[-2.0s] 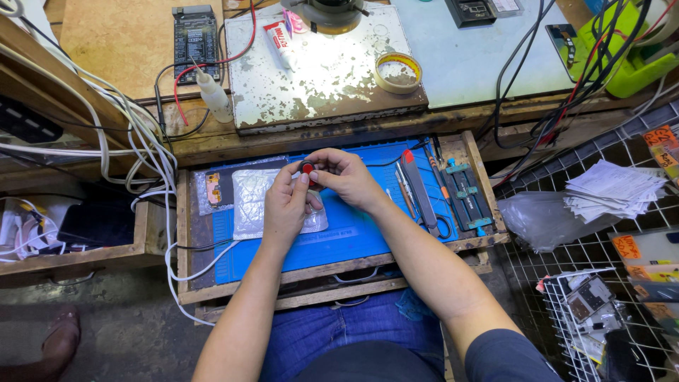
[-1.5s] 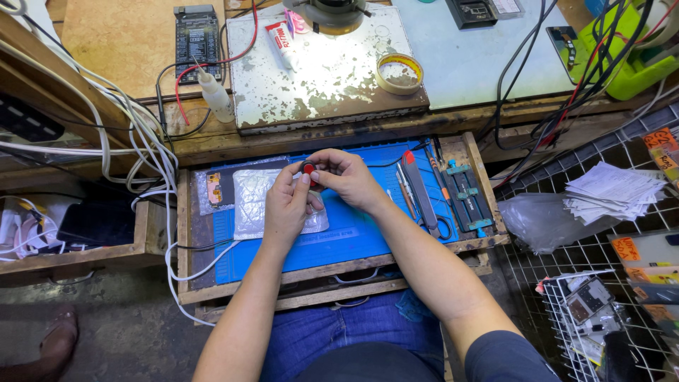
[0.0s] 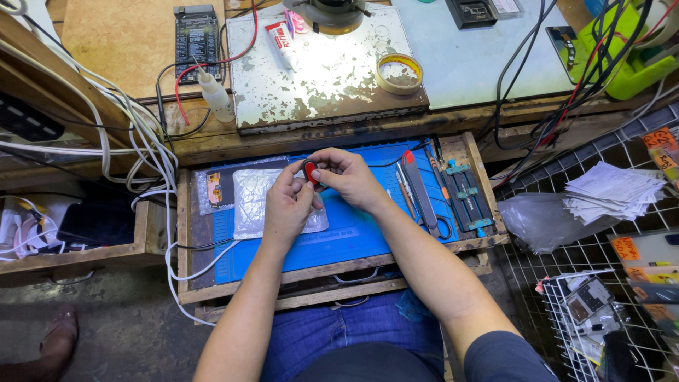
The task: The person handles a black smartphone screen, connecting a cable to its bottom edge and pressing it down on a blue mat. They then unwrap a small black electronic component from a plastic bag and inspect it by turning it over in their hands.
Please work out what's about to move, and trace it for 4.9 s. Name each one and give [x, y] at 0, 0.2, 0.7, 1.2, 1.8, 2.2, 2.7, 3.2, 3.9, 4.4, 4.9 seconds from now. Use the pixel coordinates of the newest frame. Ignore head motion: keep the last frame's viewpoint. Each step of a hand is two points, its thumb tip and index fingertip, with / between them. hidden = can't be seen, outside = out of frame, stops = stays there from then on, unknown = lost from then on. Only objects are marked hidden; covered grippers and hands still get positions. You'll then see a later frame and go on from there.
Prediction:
right hand: [316, 172]/[308, 160] [315, 172]/[308, 161] [315, 172]/[308, 161] [315, 172]/[309, 162] [315, 173]/[309, 161] [315, 172]/[309, 161] [315, 172]/[309, 161] [315, 172]/[309, 161] [316, 172]/[310, 162] [315, 172]/[310, 161] [324, 162]/[321, 151]

